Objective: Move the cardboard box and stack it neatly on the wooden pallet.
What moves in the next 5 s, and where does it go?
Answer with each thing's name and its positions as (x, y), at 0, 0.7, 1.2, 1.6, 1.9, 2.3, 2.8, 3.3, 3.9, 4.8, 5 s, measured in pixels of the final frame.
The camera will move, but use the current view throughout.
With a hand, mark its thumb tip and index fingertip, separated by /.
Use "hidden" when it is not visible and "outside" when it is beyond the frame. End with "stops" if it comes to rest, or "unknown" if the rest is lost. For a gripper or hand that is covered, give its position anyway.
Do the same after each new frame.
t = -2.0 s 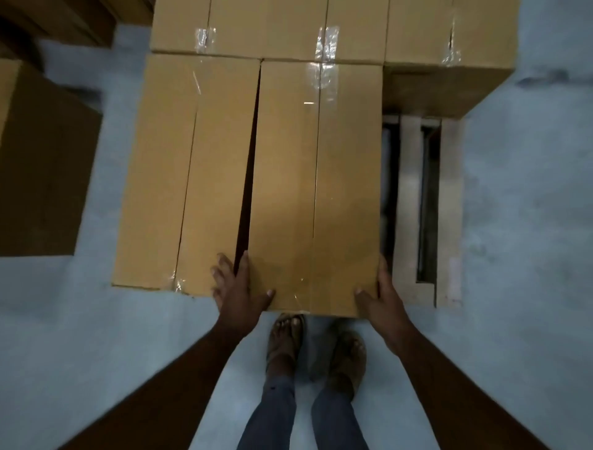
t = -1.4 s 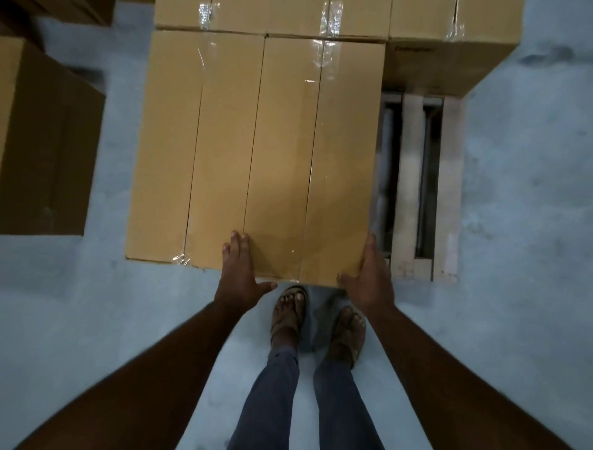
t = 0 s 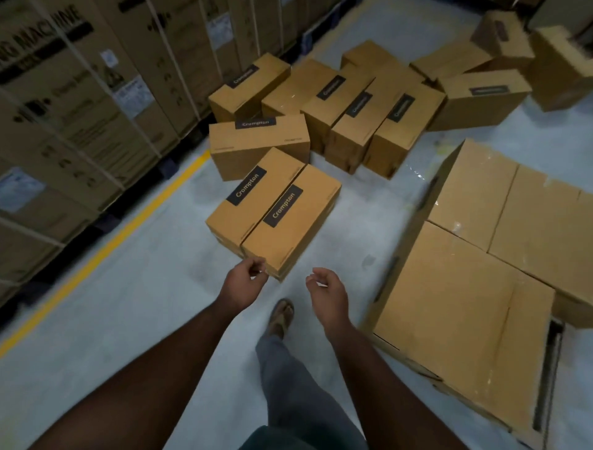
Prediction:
brown Crompton cardboard box: (293, 219) (301, 218) (318, 237) (323, 238) (323, 236) (327, 225) (341, 248) (502, 375) outside outside outside
left hand: (266, 272)/(264, 264) (255, 232)/(257, 224) (275, 240)/(268, 235) (289, 251)/(278, 244) (290, 239)/(286, 236) (288, 237)/(279, 223) (263, 278)/(260, 251) (426, 438)/(419, 406) outside outside/(559, 421) (567, 448)/(541, 410)
right hand: (308, 278)/(310, 272) (265, 235)/(276, 232) (312, 246)/(318, 261) (300, 261)/(327, 267) (322, 257)/(337, 259) (335, 260)/(353, 260) (353, 337)/(385, 322) outside outside outside outside

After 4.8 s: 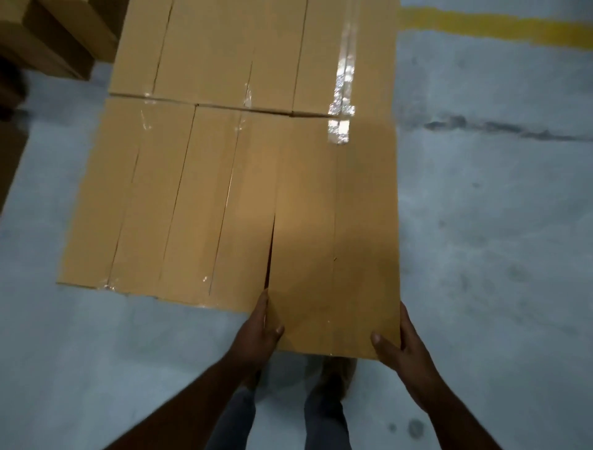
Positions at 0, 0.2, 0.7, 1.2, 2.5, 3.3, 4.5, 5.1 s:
brown Crompton cardboard box: (335, 237) (331, 230) (328, 228) (329, 218) (326, 223) stops
brown Crompton cardboard box: (9, 162) (9, 162) (9, 162) (9, 162) (9, 162) (9, 162) (42, 184) (78, 190)
left hand: (284, 325)/(264, 288) (285, 313)/(266, 280) (279, 322)/(265, 272) (279, 314)/(265, 274) unknown
right hand: (371, 329)/(393, 294) (363, 319)/(382, 288) (347, 318)/(372, 280) (344, 329)/(375, 290) unknown

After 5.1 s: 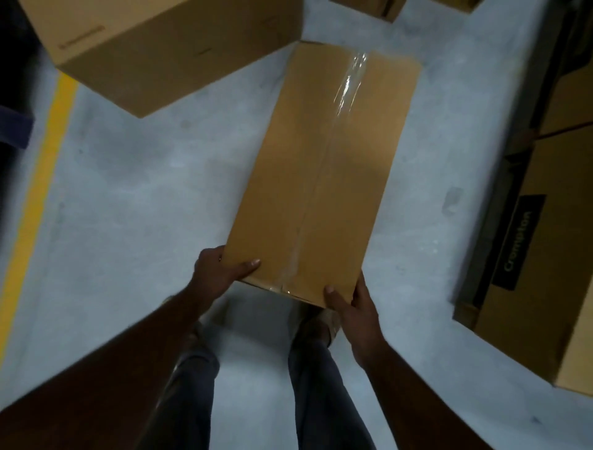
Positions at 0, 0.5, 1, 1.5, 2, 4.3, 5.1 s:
brown Crompton cardboard box: (322, 174) (367, 217) outside outside outside outside outside
left hand: (260, 261)/(242, 254) outside unknown
right hand: (329, 284)/(349, 261) outside/(575, 444) unknown

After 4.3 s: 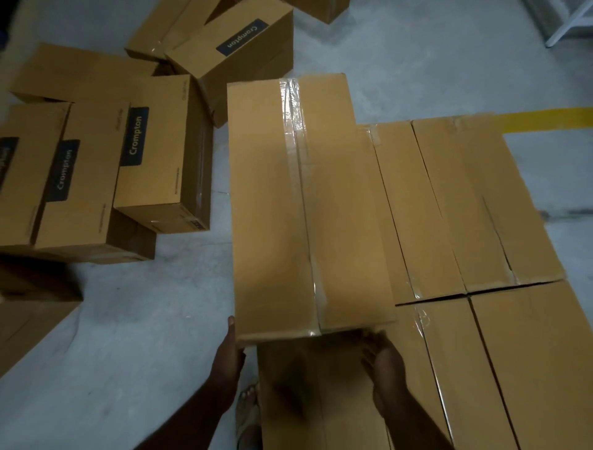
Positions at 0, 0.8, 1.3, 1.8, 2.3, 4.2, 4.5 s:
brown Crompton cardboard box: (306, 209) (289, 205) stops
brown Crompton cardboard box: (28, 315) (28, 315) (28, 315) (28, 315) (28, 315) outside outside
left hand: (242, 330)/(253, 325) outside unknown

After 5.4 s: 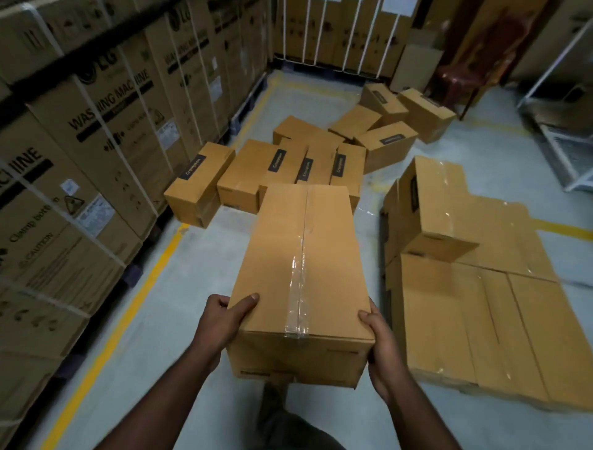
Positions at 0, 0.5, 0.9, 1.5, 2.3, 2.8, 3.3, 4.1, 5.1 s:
brown Crompton cardboard box: (302, 274) (397, 345) (571, 390) outside (543, 214) (499, 219) (490, 219) (494, 217) (492, 223)
left hand: (255, 292)/(237, 302) (373, 422)/(339, 417) outside outside/(587, 330) (569, 235)/(544, 225) (517, 247)/(484, 228) (499, 251)/(481, 231) (501, 256)/(486, 236) (480, 320)/(475, 314)
right hand: (360, 313)/(355, 294) outside/(511, 414) outside outside outside (550, 249)/(557, 237) (538, 252)/(542, 241) (536, 260)/(546, 246) (525, 302)/(517, 292)

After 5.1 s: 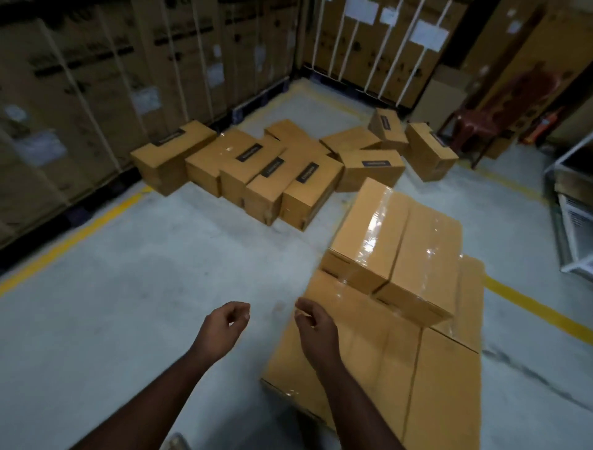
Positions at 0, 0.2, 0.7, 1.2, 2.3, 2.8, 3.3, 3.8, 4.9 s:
brown Crompton cardboard box: (172, 155) (172, 155) (172, 155) (172, 155) (177, 142) (171, 152) (149, 149) (146, 169) (146, 150)
left hand: (248, 317)/(250, 311) (148, 302)/(152, 296) (77, 234)/(83, 230) (98, 138)/(101, 136) (146, 156)/(142, 150) (140, 161)/(139, 163) (114, 149)/(119, 150) (132, 157)/(136, 159) (109, 146)/(107, 149)
right hand: (298, 313)/(296, 301) (209, 298)/(208, 288) (141, 223)/(142, 218) (148, 133)/(146, 131) (154, 155)/(166, 156) (153, 160)/(164, 168) (149, 157)/(163, 166) (171, 177)/(170, 187) (127, 147)/(151, 165)

